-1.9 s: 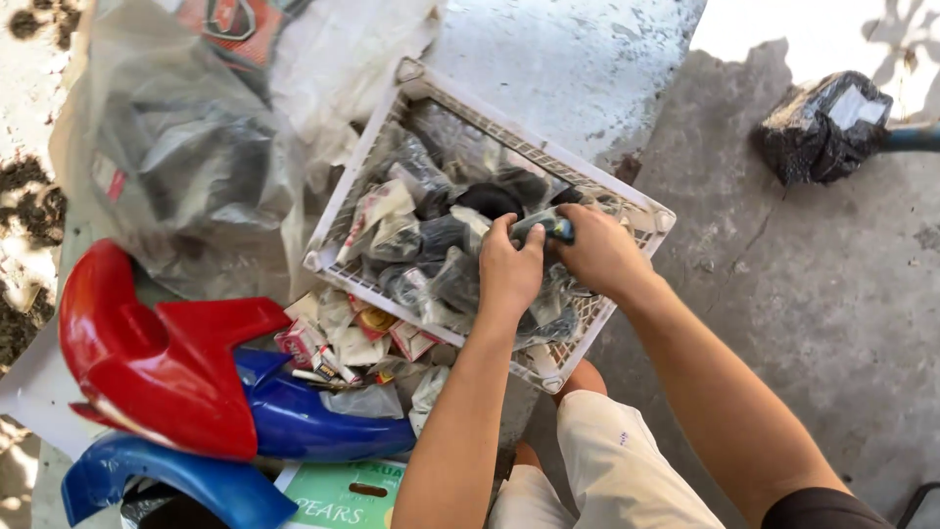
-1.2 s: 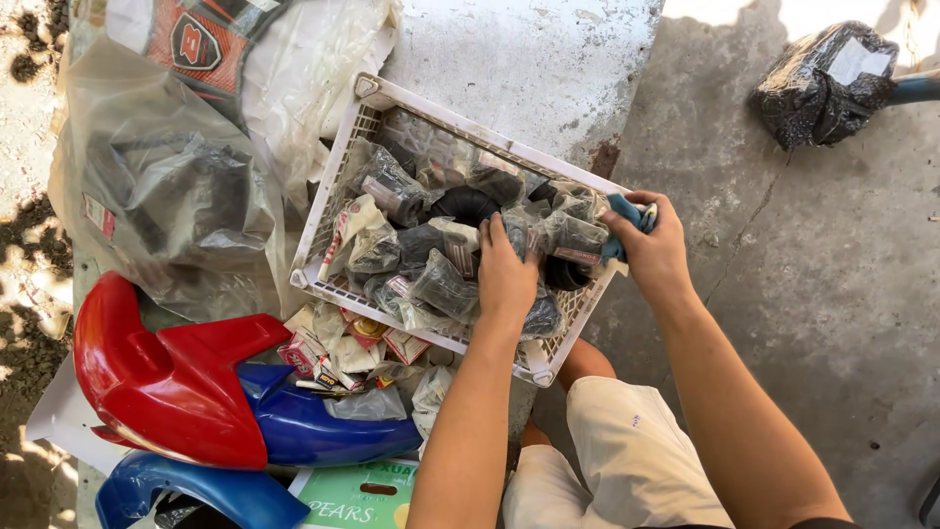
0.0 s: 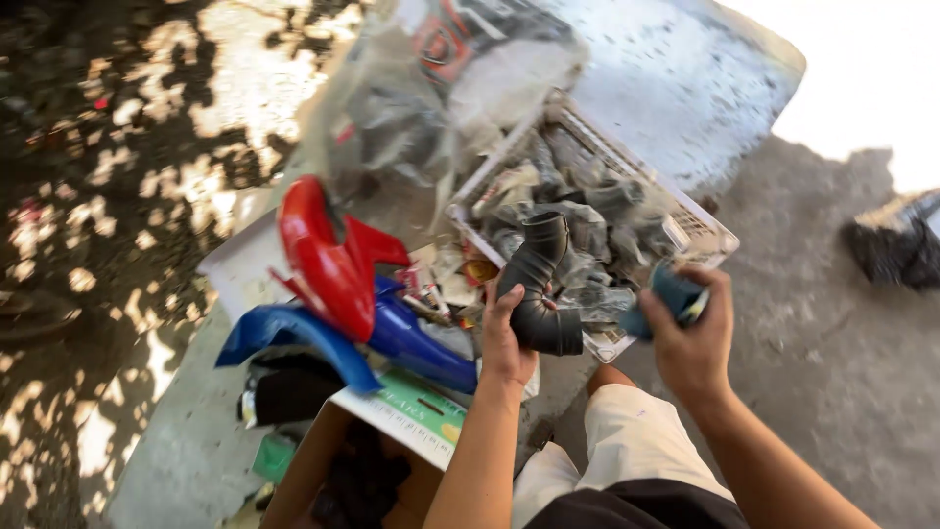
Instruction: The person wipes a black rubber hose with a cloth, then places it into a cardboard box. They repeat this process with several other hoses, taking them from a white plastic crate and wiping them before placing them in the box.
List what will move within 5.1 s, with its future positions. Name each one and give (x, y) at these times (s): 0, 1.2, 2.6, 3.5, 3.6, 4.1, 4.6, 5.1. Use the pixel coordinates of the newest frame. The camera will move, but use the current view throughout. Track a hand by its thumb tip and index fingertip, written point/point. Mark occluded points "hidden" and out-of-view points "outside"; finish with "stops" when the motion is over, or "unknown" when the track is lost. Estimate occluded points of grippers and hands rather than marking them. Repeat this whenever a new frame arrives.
blue-grey cloth: (668, 298) outside outside outside outside outside outside outside
curved black rubber hose: (532, 291) outside outside outside outside outside outside outside
left hand: (519, 286)/(514, 262) outside outside outside outside outside outside outside
right hand: (637, 296)/(672, 270) outside outside outside outside outside outside outside

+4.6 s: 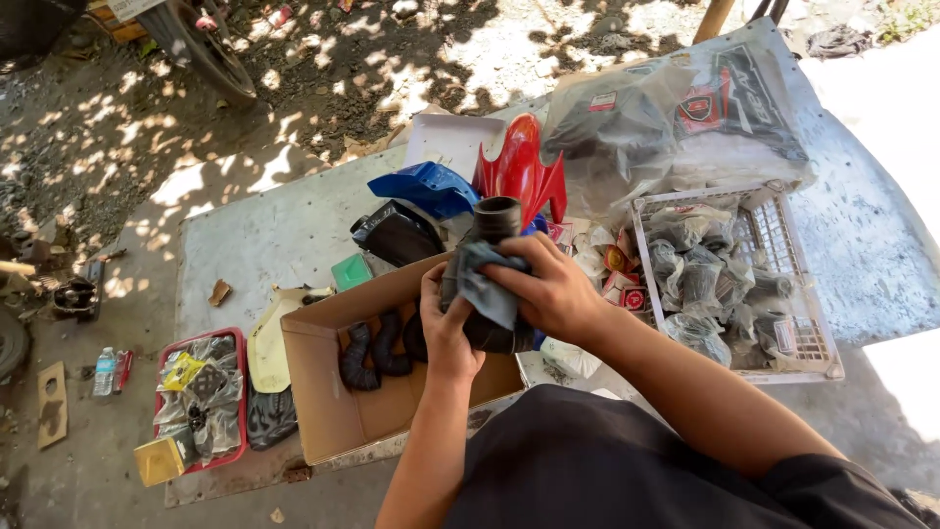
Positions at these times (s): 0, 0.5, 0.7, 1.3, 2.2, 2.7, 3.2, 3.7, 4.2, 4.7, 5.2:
blue-grey cloth: (488, 284) (479, 312) (527, 301) (502, 296) (459, 325) (494, 321) (505, 325) (505, 299) (536, 270) (522, 311) (576, 292)
curved black rubber hose: (492, 287) (475, 280) (461, 265) (441, 254) (441, 261) (432, 284) (451, 279) (477, 264) (479, 298) (473, 310) (432, 299)
left hand: (468, 281)/(453, 268) (443, 272)/(463, 271) (437, 269)/(472, 262) (426, 250)/(472, 247) (434, 266)/(468, 243) (427, 291)/(452, 264) (463, 303)/(459, 282) (490, 306)/(474, 243) (507, 321)/(466, 252) (489, 342)/(483, 273) (473, 304)/(489, 281)
right hand: (512, 275)/(484, 269) (494, 309)/(469, 303) (547, 311)/(519, 292) (499, 331)/(491, 293) (500, 336)/(460, 331) (523, 321)/(487, 309) (540, 326)/(500, 310) (545, 295)/(493, 280) (566, 267)/(526, 264) (545, 312)/(511, 302) (568, 274)/(565, 286)

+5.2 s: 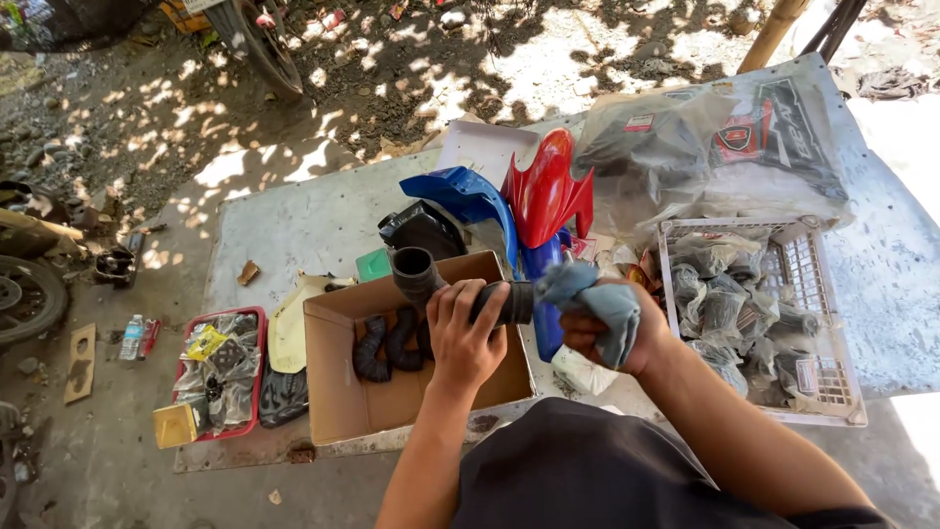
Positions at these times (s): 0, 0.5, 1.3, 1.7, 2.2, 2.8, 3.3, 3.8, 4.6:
blue-grey cloth: (599, 304) (552, 288) (496, 306) (514, 294) (526, 286) (520, 303) (509, 301) (526, 312) (539, 355)
curved black rubber hose: (455, 297) (500, 313) (494, 299) (495, 306) (480, 306) (478, 299) (479, 283) (479, 266) (500, 272)
left hand: (494, 306)/(513, 284) (519, 336)/(491, 279) (474, 281)/(482, 264) (471, 274)/(487, 256) (451, 272)/(474, 258) (454, 287)/(474, 279) (462, 262)/(494, 268) (456, 251)/(485, 244) (526, 274)/(478, 228)
right hand: (593, 285)/(589, 297) (569, 295)/(538, 278) (512, 337)/(501, 311) (535, 296)/(507, 286) (560, 297)/(519, 290) (551, 312)/(514, 303) (539, 331)/(506, 303) (532, 326)/(510, 297) (532, 340)/(513, 345)

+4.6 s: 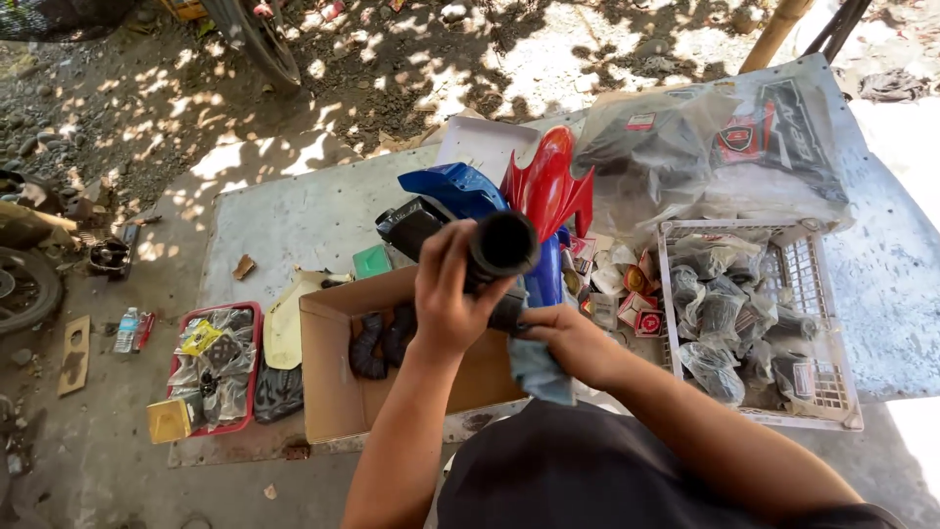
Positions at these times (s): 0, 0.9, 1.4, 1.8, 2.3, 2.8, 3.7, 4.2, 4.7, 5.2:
blue-grey cloth: (535, 353) (545, 307) (550, 249) (552, 254) (527, 282) (526, 263) (502, 332) (494, 285) (530, 218) (519, 285)
curved black rubber hose: (496, 269) (489, 289) (481, 260) (498, 273) (484, 272) (508, 243) (476, 269) (494, 269) (511, 295) (490, 276)
left hand: (523, 271)/(475, 225) (511, 296)/(449, 245) (487, 260)/(483, 244) (512, 263)/(504, 242) (504, 269)/(502, 240) (503, 247)/(493, 211) (456, 238)/(452, 239) (474, 250)/(476, 241) (495, 270)/(496, 256) (464, 250)/(478, 241)
right hand: (528, 337)/(509, 342) (558, 323)/(525, 312) (545, 289)/(542, 271) (565, 289)/(551, 282) (546, 304)/(528, 304) (552, 280)/(521, 258) (529, 342)/(512, 349) (523, 317)/(500, 308) (545, 270)/(527, 227) (559, 312)/(525, 303)

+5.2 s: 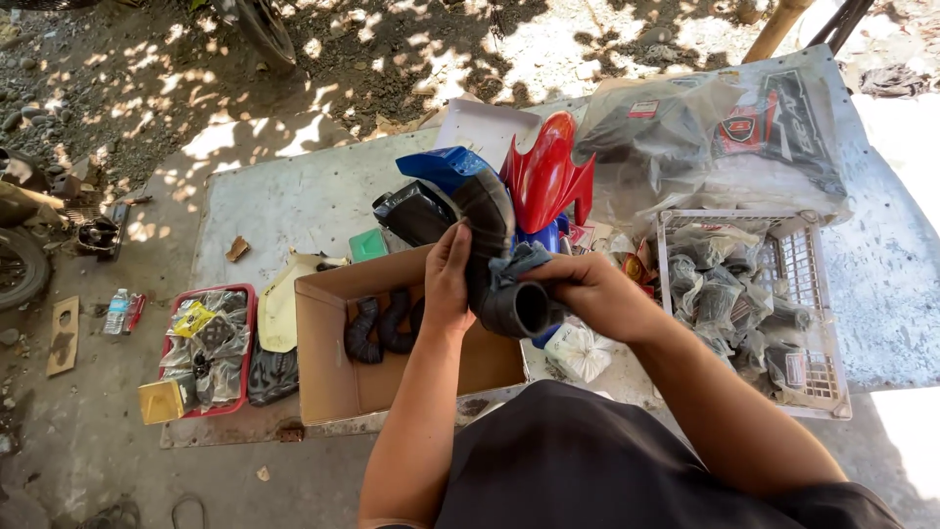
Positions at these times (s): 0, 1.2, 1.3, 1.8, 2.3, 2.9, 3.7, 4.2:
blue-grey cloth: (520, 267) (505, 224) (503, 246) (509, 285) (511, 300) (515, 316) (522, 304) (498, 274)
curved black rubber hose: (491, 257) (503, 285) (477, 258) (456, 245) (465, 257) (476, 272) (467, 247) (465, 251)
left hand: (465, 231)/(479, 221) (498, 258)/(504, 233) (474, 242)/(480, 220) (473, 243)/(434, 212) (487, 246)/(438, 216) (474, 259)/(445, 240) (483, 250)/(466, 221) (458, 239)/(469, 220)
right hand: (559, 296)/(526, 285) (537, 255)/(507, 232) (529, 281)/(498, 255) (534, 311)/(506, 278) (515, 327)/(508, 321) (522, 330)/(506, 315) (542, 326)/(521, 308) (519, 308)/(495, 275)

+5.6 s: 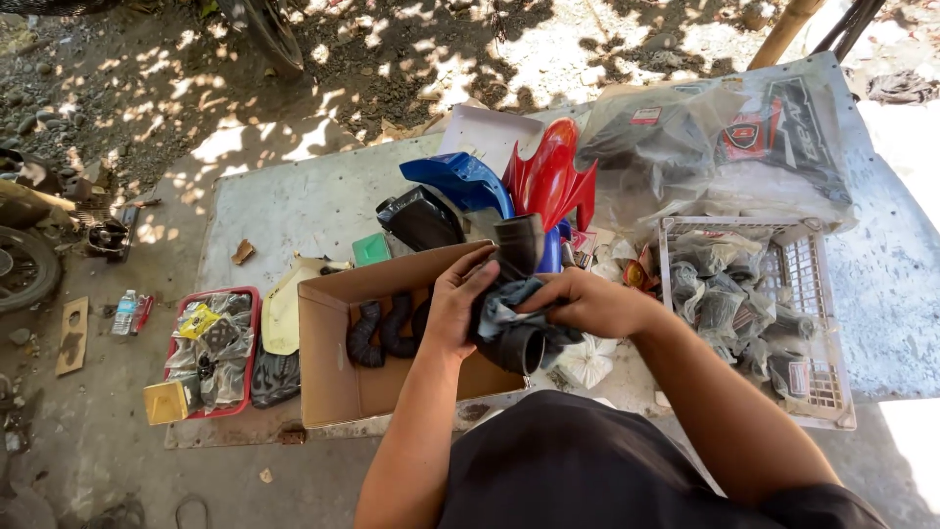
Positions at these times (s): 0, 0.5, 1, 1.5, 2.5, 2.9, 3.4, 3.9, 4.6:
blue-grey cloth: (513, 309) (515, 260) (524, 230) (489, 307) (458, 300) (453, 301) (561, 227) (739, 327) (715, 331)
curved black rubber hose: (507, 294) (517, 296) (514, 289) (427, 296) (436, 275) (435, 276) (472, 228) hidden hidden
left hand: (495, 262)/(495, 246) (488, 247)/(499, 242) (484, 256)/(512, 244) (399, 280)/(422, 287) (432, 284)/(428, 282) (430, 289)/(428, 283) (556, 227)/(560, 221) (739, 299)/(736, 291) (741, 287)/(731, 291)
right hand: (558, 319)/(521, 317) (531, 294)/(507, 271) (546, 253)/(523, 242) (479, 288)/(497, 314) (442, 288)/(459, 296) (442, 292)/(456, 295) (548, 230)/(559, 222) (730, 323)/(737, 324) (712, 330)/(713, 331)

